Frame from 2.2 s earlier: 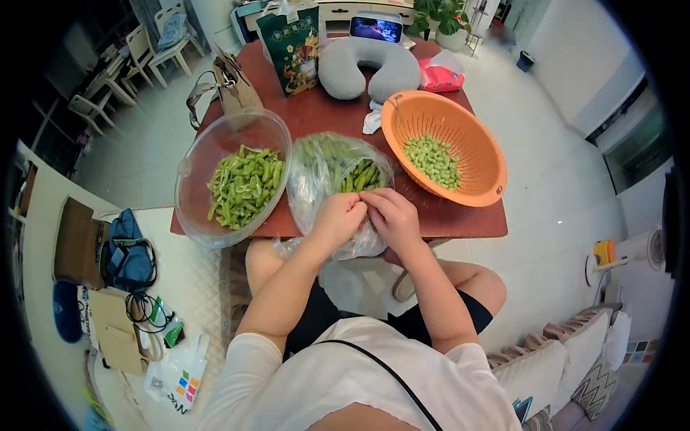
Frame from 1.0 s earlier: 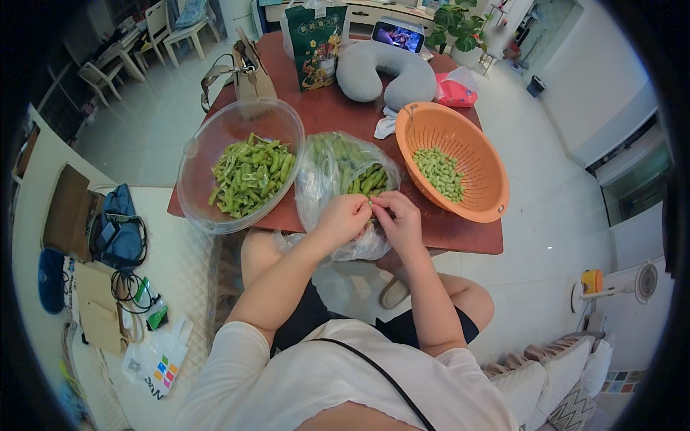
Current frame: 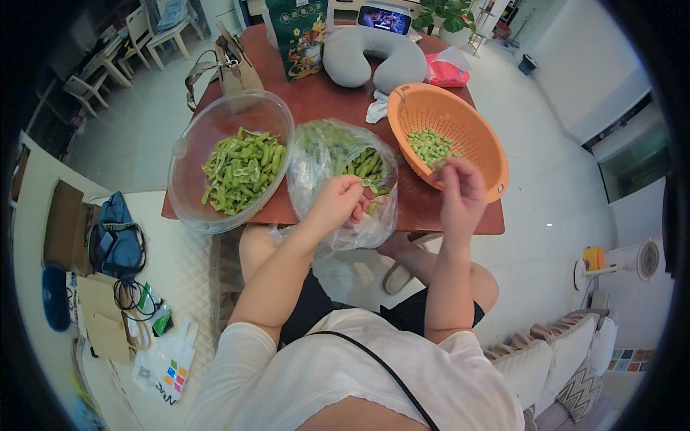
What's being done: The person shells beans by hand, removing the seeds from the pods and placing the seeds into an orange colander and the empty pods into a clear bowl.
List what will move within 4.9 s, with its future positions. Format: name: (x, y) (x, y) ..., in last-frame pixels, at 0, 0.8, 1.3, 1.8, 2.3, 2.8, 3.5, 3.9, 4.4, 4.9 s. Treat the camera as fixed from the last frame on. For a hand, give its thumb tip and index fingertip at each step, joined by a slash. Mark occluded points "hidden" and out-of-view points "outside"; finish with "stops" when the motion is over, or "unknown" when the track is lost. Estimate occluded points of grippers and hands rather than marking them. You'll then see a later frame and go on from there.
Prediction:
green bean pod: (370, 205) (349, 194) (245, 173) hidden hidden hidden hidden hidden hidden hidden
green bean pod: hidden hidden hidden hidden hidden (358, 158) (358, 187) (365, 200) (367, 196) (349, 163)
left hand: (360, 186)/(368, 198) (334, 171)/(347, 185) (237, 156)/(246, 152) (310, 187)/(318, 174) (327, 188)/(330, 152) (344, 186)/(354, 161) (357, 201)/(357, 184) (350, 209)/(356, 191) (353, 207)/(355, 197) (353, 165)/(359, 171)
right hand: (446, 169)/(446, 159) (553, 427)/outside outside (411, 191)/(400, 182) (348, 166)/(346, 147) (351, 166)/(354, 151) (352, 213)/(361, 204) (374, 210)/(383, 208) (370, 198)/(378, 212) (366, 199)/(372, 203)

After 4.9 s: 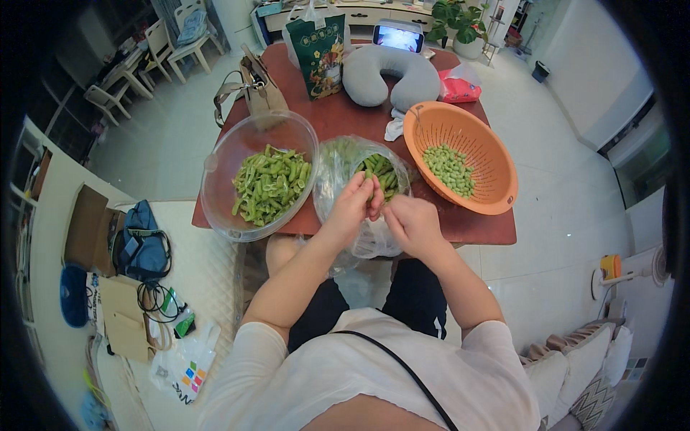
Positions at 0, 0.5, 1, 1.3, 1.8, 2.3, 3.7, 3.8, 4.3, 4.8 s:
green bean pod: (370, 179) (377, 190) (383, 200) (386, 203) (386, 206) (382, 202) (381, 199) (381, 199) (380, 204) (378, 196)
left hand: (373, 181)/(379, 187) (376, 196)/(381, 203) (382, 207)/(386, 215) (386, 216)/(392, 218) (389, 222)/(388, 226) (381, 208)/(384, 222) (378, 204)/(384, 218) (378, 203)/(385, 217) (378, 204)/(382, 217) (375, 199)/(383, 210)
right hand: (386, 212)/(391, 216) (301, 165)/(306, 154) (388, 202)/(398, 206) (389, 207)/(399, 211) (389, 210)/(394, 217) (384, 200)/(386, 215) (382, 199)/(387, 204) (383, 199)/(387, 204) (383, 199)/(389, 204) (377, 207)/(383, 197)

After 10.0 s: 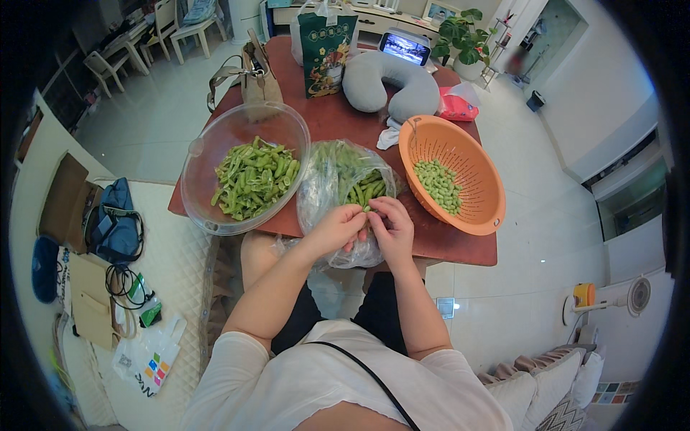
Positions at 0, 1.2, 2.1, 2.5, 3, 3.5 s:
left hand: (367, 216)/(366, 228) (366, 215)/(370, 226) (362, 213)/(366, 222) (356, 209)/(366, 213) stops
right hand: (371, 215)/(372, 205) (402, 209)/(405, 200) (361, 215)/(362, 202) (361, 213)/(361, 202) (364, 211)/(364, 201) (365, 211)/(370, 204)

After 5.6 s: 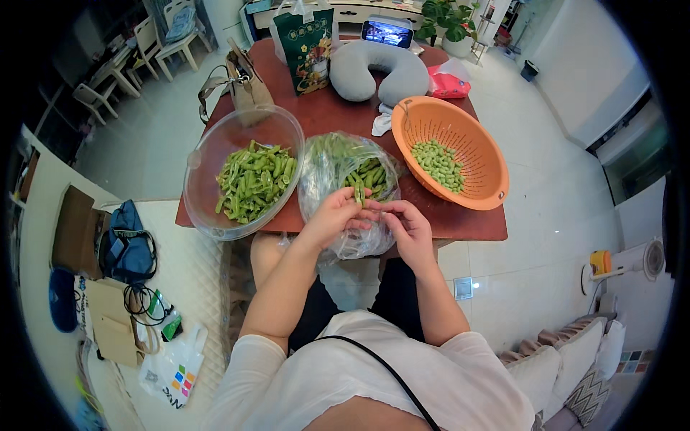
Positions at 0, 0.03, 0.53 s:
shelled green bean: (383, 205) (383, 205) (403, 193)
right hand: (386, 217)/(383, 210) (385, 216)/(382, 209) (409, 197)/(407, 188)

